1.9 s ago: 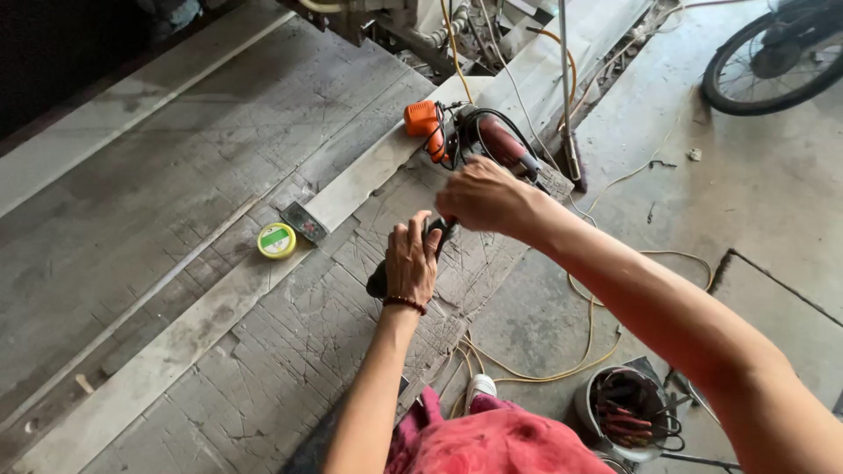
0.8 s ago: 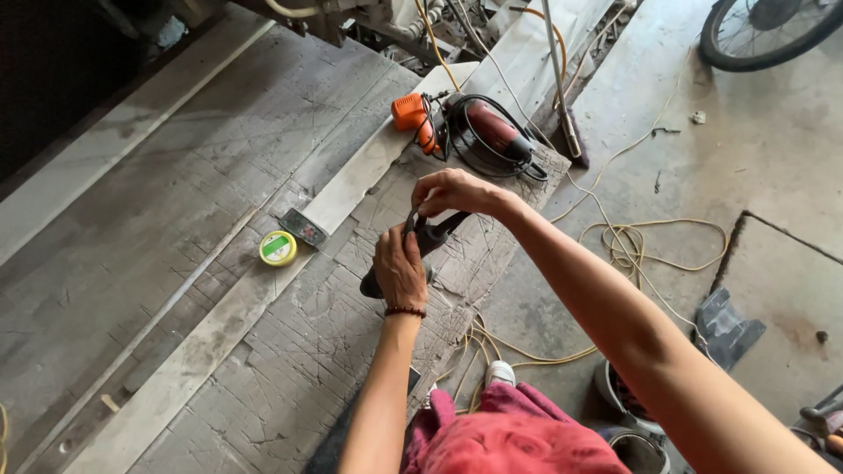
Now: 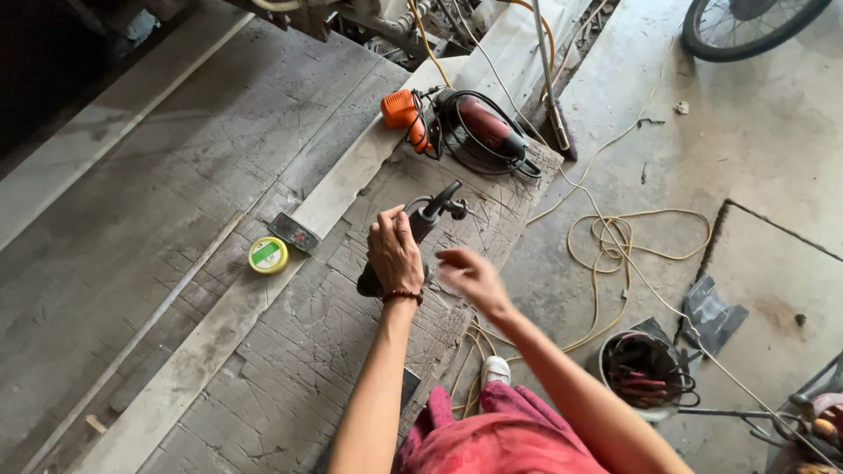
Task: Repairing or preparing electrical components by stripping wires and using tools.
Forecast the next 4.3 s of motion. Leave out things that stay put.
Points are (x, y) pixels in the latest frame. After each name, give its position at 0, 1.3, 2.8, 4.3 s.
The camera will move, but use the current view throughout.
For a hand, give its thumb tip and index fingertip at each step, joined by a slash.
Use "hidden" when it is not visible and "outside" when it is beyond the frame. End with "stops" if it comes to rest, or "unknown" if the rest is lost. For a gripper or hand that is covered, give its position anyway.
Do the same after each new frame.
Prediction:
black corded electric drill: (406, 240) (402, 242) (472, 195) (480, 197)
left hand: (400, 213)/(398, 209) (375, 188)/(353, 200) (459, 235)/(435, 211) (720, 430)/(765, 391)
right hand: (443, 271)/(439, 254) (436, 216)/(403, 235) (469, 180)/(481, 148) outside/(770, 472)

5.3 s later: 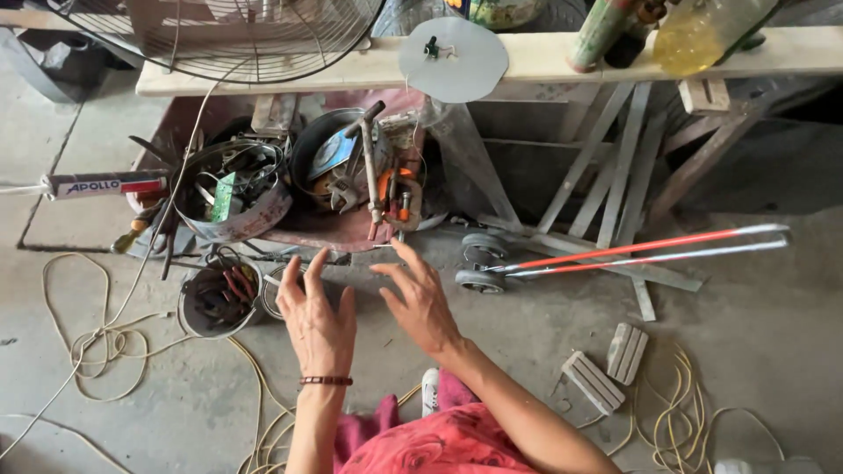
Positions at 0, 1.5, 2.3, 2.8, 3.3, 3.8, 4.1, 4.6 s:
left hand: (348, 292)/(320, 251) (192, 271)/(184, 233) (207, 242)/(204, 236) (171, 270)/(152, 260) (204, 347)/(166, 346) (253, 328)/(231, 321) (249, 330)/(228, 326) (244, 341)/(224, 338)
right hand: (383, 291)/(377, 267) (279, 239)/(245, 217) (192, 183)/(191, 176) (204, 286)/(200, 293) (237, 339)/(242, 341) (298, 291)/(303, 277) (299, 293)/(306, 272) (302, 288)/(308, 289)

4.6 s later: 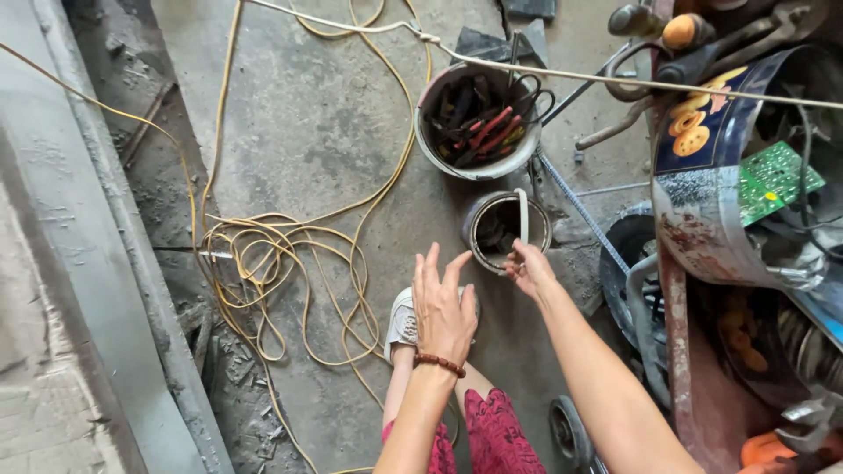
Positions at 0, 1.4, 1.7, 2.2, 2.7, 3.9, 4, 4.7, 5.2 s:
small dirty white paint bucket: (508, 232) (475, 414) outside outside outside outside outside outside outside
round metal electric motor: hidden (424, 361) (424, 361) hidden hidden outside outside outside outside
left hand: (468, 288)/(462, 253) (429, 423)/(347, 353) outside/(284, 420) outside outside outside outside outside outside
right hand: (518, 241)/(516, 246) (610, 338)/(606, 300) (540, 353)/(534, 308) outside outside outside outside outside unknown

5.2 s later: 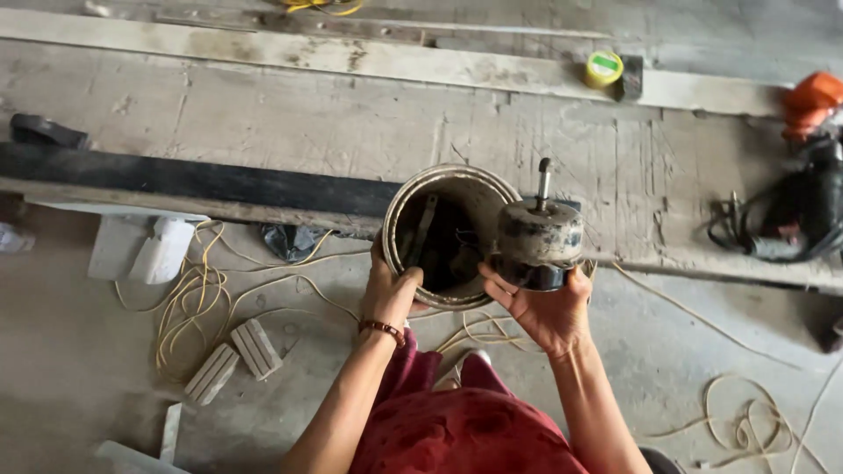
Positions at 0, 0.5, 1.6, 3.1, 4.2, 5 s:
small dirty white paint bucket: (450, 237) (394, 116) (380, 101) stops
round metal electric motor: (537, 240) (443, 110) (390, 46) (349, 62) (344, 64) (356, 58)
left hand: (417, 273)/(387, 226) (368, 150)/(342, 121) (348, 29)/(354, 47) (309, 12)/(337, 12) (276, 20)/(321, 40) (319, 14)/(339, 39)
right hand: (575, 273)/(513, 233) (458, 107)/(420, 105) (361, 40)/(409, 32) (431, 34)/(423, 35) (351, 30)/(353, 13) (332, 18)/(342, 14)

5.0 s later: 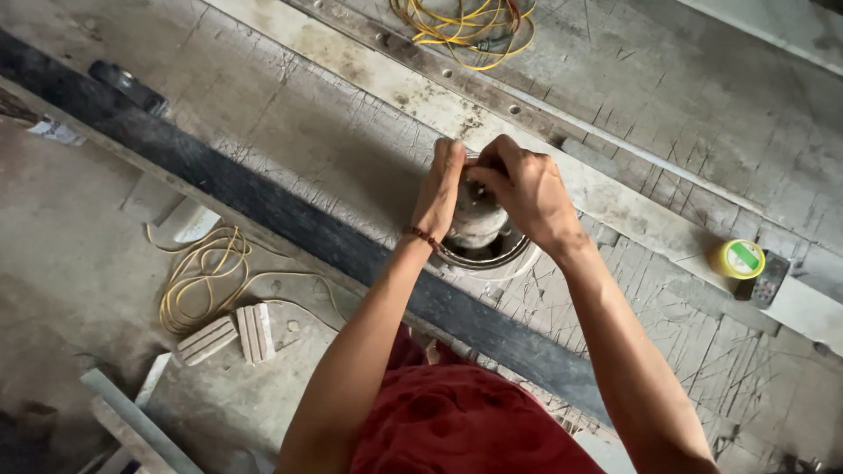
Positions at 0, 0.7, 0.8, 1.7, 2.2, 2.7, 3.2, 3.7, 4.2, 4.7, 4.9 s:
small dirty white paint bucket: (485, 224) (485, 224) (485, 224) (467, 222) (469, 218) (376, 137) (210, 51) (203, 52) (195, 56) stops
round metal electric motor: (477, 211) (457, 224) (454, 225) (446, 232) (446, 232) (446, 232) (446, 232) (446, 232) hidden hidden hidden
left hand: (456, 144)/(463, 152) (405, 194)/(409, 188) (409, 202)/(410, 196) (424, 227)/(407, 204) (427, 231)/(409, 187) (319, 149)/(299, 103) (146, 57)/(100, 9) (141, 55)/(109, 16) (158, 18)/outside (341, 123)/(338, 58) (426, 281)/(451, 228)
right hand: (472, 175)/(484, 167) (462, 216)/(469, 207) (456, 220)/(464, 211) (467, 233)/(469, 204) (499, 239)/(488, 207) (383, 150)/(363, 112) (210, 41)/outside (187, 26)/outside (186, 18)/outside (347, 166)/(363, 121) (419, 321)/(451, 300)

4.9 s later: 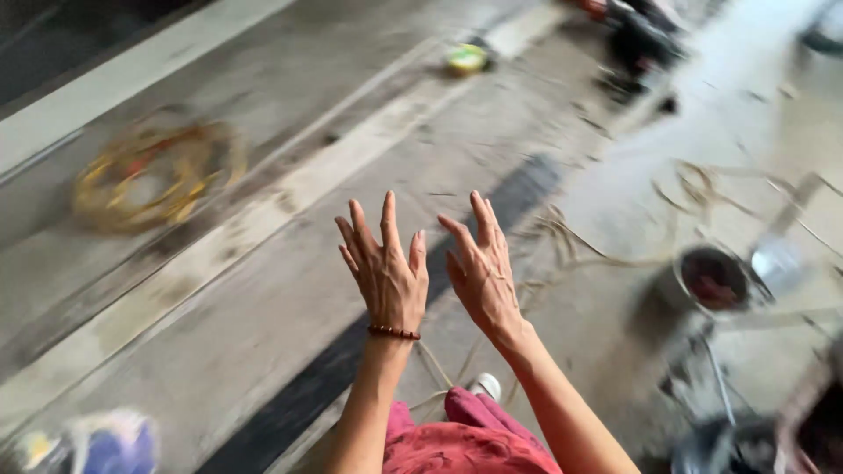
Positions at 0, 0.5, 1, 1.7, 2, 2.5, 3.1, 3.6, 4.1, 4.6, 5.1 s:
left hand: (421, 235)/(386, 195) (767, 285)/(779, 234) outside outside outside outside outside outside/(802, 468) outside outside outside
right hand: (451, 256)/(443, 217) (747, 324)/(775, 292) outside outside outside outside outside outside outside outside outside

